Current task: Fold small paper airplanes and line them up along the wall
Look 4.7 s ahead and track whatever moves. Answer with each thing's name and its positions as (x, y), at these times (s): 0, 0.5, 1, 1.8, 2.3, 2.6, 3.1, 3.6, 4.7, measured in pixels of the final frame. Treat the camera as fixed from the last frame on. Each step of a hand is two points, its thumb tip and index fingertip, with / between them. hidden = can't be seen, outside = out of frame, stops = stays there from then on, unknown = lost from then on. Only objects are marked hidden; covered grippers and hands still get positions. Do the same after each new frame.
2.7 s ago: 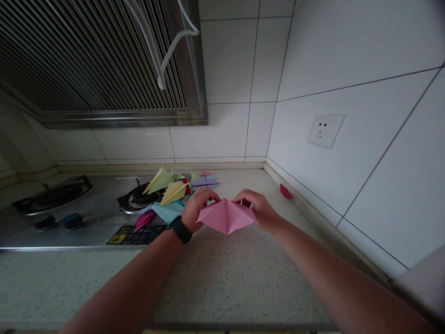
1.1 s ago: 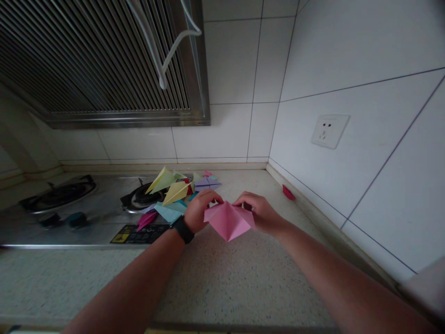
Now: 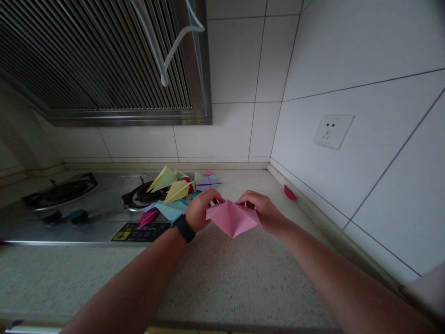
light pink paper airplane: (233, 218) (232, 220) (237, 215) (250, 220) (240, 184) (233, 177) (233, 195) (232, 192) (252, 181)
left hand: (225, 209)/(224, 205) (224, 208)/(225, 205) (223, 206)/(224, 203) (227, 207)/(230, 197) (223, 198)/(223, 198) (218, 191)/(217, 195) (216, 192)/(215, 198) (216, 191)/(214, 197) (216, 191)/(221, 202)
right hand: (239, 210)/(236, 208) (240, 211)/(236, 209) (241, 209)/(237, 206) (243, 209)/(239, 203) (241, 201)/(240, 199) (252, 190)/(255, 178) (248, 193)/(251, 182) (248, 193)/(249, 181) (258, 188)/(260, 187)

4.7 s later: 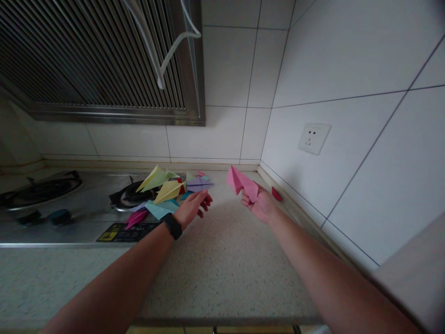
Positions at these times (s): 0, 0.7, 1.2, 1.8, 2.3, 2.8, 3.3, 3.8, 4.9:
light pink paper airplane: (241, 183) (244, 186) (223, 203) (232, 203) (269, 211) (274, 219) (271, 219) (271, 219) (279, 215)
left hand: (207, 191)/(211, 202) (211, 194)/(214, 204) (210, 193)/(212, 202) (220, 207)/(219, 203) (222, 210)/(224, 204) (220, 213)/(223, 208) (222, 218)/(224, 213) (223, 215)/(221, 216) (191, 203)/(192, 203)
right hand: (247, 189)/(248, 188) (246, 191)/(249, 198) (235, 194)/(234, 197) (243, 206)/(239, 199) (281, 206)/(279, 208) (280, 216)/(270, 209) (277, 218)/(271, 216) (279, 219)/(273, 216) (228, 222)/(226, 223)

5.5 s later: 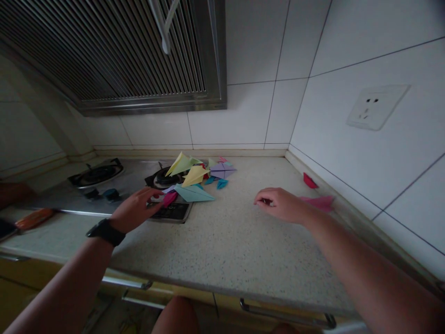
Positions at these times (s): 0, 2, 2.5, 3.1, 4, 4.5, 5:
small magenta paper airplane: (170, 198) (251, 191) (250, 191) (249, 197) (250, 202) stops
left hand: (165, 204)/(165, 195) (247, 196)/(247, 195) (248, 195)/(247, 198) (251, 199)/(250, 203) (252, 200)/(251, 206) (252, 203)/(249, 211) (252, 203)/(248, 212)

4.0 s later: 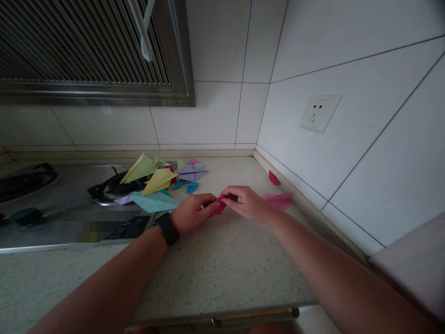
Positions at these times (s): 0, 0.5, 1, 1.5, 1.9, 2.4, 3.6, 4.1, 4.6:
small magenta paper airplane: (220, 205) (219, 207) (220, 208) (219, 198) (220, 196) (218, 196) (218, 189) stops
left hand: (220, 204)/(221, 209) (221, 206)/(218, 214) (221, 206)/(218, 216) (218, 201)/(218, 207) (219, 200)/(219, 198) (216, 198)/(220, 194) (214, 193)/(217, 188) (213, 191)/(216, 190) (212, 190)/(213, 190)
right hand: (222, 200)/(221, 202) (222, 201)/(220, 202) (223, 201)/(220, 202) (224, 200)/(222, 199) (224, 199)/(223, 198) (224, 199)/(222, 196) (224, 194)/(219, 190) (224, 193)/(220, 190) (223, 192)/(217, 186)

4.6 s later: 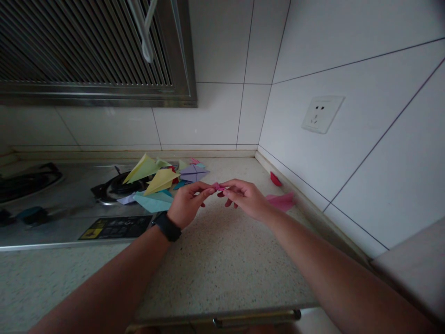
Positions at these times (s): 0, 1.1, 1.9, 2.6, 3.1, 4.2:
small magenta paper airplane: (218, 188) (214, 193) (219, 202) (221, 202) (223, 208) (220, 198)
left hand: (213, 190)/(215, 191) (216, 193)/(214, 184) (218, 201)/(222, 203) (220, 206)/(221, 208) (220, 208)/(220, 209) (223, 203)/(224, 201)
right hand: (224, 193)/(219, 187) (221, 203)/(216, 199) (222, 204)/(222, 193) (223, 200)/(222, 200) (225, 205)/(225, 207) (224, 194)/(221, 194)

